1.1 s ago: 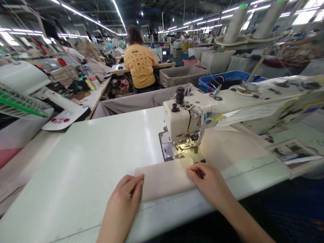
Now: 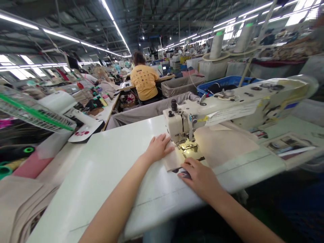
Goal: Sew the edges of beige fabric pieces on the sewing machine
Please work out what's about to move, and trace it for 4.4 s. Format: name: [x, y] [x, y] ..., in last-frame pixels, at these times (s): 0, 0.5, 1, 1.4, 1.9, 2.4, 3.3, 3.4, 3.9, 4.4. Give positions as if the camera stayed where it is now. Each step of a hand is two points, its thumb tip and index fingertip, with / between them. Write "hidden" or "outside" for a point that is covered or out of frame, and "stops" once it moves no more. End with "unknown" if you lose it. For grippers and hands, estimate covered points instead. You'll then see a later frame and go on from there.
beige fabric piece: [171, 155] [171, 151] [171, 151] [170, 147] [166, 138] [165, 138] [159, 164] [159, 161] [156, 150] [156, 150]
right hand: [182, 174]/[182, 169] [183, 168]/[183, 166] [183, 167]/[183, 165] [185, 169]/[182, 163] [182, 160]/[179, 156] [184, 162]/[179, 157] [188, 172]/[186, 168] [186, 168]/[185, 164] [183, 157]/[182, 155] [184, 162]/[182, 158]

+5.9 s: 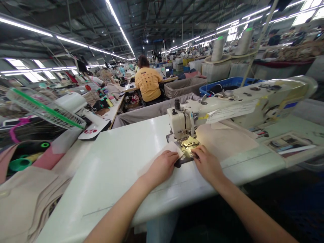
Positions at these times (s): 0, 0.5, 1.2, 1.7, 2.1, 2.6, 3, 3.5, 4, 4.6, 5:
beige fabric piece: [167, 154] [172, 166] [172, 166] [171, 165] [171, 166] [171, 167] [161, 163] [162, 160] [162, 160] [164, 157] [163, 153]
left hand: [175, 161]/[182, 161] [156, 157]/[154, 158] [173, 158]/[176, 148] [164, 158]/[164, 148] [166, 160]/[164, 148] [168, 162]/[170, 151] [185, 163]/[188, 154] [183, 159]/[187, 149] [184, 159]/[186, 149] [186, 167]/[189, 162] [185, 164]/[188, 162]
right hand: [195, 155]/[191, 152] [203, 165]/[192, 161] [203, 174]/[192, 171] [190, 170]/[187, 154] [191, 172]/[187, 152] [198, 178]/[191, 178] [195, 172]/[189, 172] [193, 167]/[188, 169] [194, 167]/[188, 168] [195, 168]/[186, 164] [192, 163]/[184, 161]

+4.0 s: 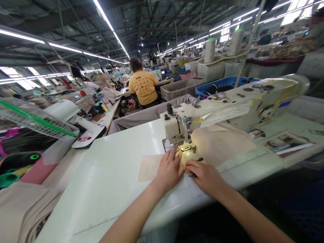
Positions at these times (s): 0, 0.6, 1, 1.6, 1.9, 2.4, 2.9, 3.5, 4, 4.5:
beige fabric piece: [159, 167] [162, 166] [162, 160] [157, 152] [156, 152] [154, 166] [185, 191] [180, 175] [177, 173] [178, 170]
left hand: [181, 164]/[183, 154] [184, 173]/[187, 168] [183, 170]/[185, 167] [178, 158]/[179, 157] [178, 158]/[180, 156] [178, 162]/[177, 156] [182, 174]/[185, 170] [177, 160]/[180, 158] [182, 178]/[185, 168] [182, 177]/[185, 167]
right hand: [192, 172]/[186, 174] [193, 174]/[184, 170] [190, 168]/[182, 167] [188, 163]/[181, 161] [190, 164]/[180, 161] [188, 164]/[181, 162] [193, 176]/[185, 173] [188, 161]/[182, 159] [196, 166]/[192, 164] [196, 166]/[191, 164]

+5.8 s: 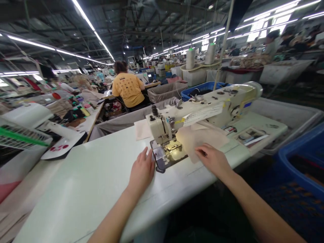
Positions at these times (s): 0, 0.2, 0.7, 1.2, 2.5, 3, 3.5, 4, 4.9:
beige fabric piece: [200, 141] [199, 142] [189, 153] [168, 177] [159, 175] [158, 175] [159, 174] [155, 172] [155, 172]
left hand: [152, 160]/[153, 151] [155, 162]/[156, 155] [172, 170]/[178, 156] [153, 194]/[163, 190] [141, 185]/[147, 181] [141, 184]/[146, 180] [140, 184]/[146, 183] [137, 182]/[141, 184] [137, 182]/[141, 184]
right hand: [197, 153]/[194, 153] [196, 159]/[198, 157] [192, 167]/[191, 171] [198, 217]/[181, 181] [178, 170]/[179, 171] [179, 170]/[180, 171] [178, 168]/[178, 167] [177, 166]/[176, 171] [176, 167]/[176, 172]

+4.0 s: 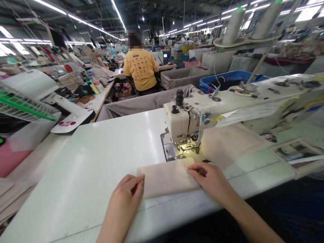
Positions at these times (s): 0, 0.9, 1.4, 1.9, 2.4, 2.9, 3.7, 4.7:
beige fabric piece: [167, 178] [167, 179] [167, 178] [170, 169] [171, 155] [171, 153] [168, 147] [163, 135]
left hand: [142, 180]/[147, 181] [143, 180]/[146, 181] [142, 180]/[146, 180] [144, 163]/[149, 165] [172, 146]/[170, 139] [172, 145]/[172, 138] [181, 173]/[184, 169] [175, 155]/[179, 151]
right hand: [191, 170]/[188, 174] [191, 171]/[189, 176] [192, 170]/[189, 175] [195, 174]/[191, 173] [185, 176]/[183, 172] [185, 174]/[184, 172] [187, 173]/[182, 168] [185, 163]/[179, 159]

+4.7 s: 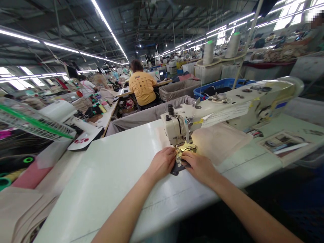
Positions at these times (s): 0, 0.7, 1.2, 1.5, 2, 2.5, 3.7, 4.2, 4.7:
beige fabric piece: [165, 141] [159, 172] [159, 169] [156, 158] [155, 154] [154, 154] [167, 166] stops
left hand: [176, 158]/[180, 154] [185, 178]/[186, 172] [183, 174]/[185, 169] [179, 161]/[180, 160] [177, 156]/[178, 154] [177, 155]/[178, 154] [153, 165]/[152, 165] [174, 163]/[178, 153] [172, 168]/[171, 152]
right hand: [186, 164]/[180, 161] [190, 169]/[183, 164] [191, 172]/[184, 169] [185, 162]/[181, 161] [186, 167]/[182, 163] [187, 166]/[182, 162] [200, 174]/[186, 172] [199, 173]/[186, 168] [186, 166]/[182, 153]

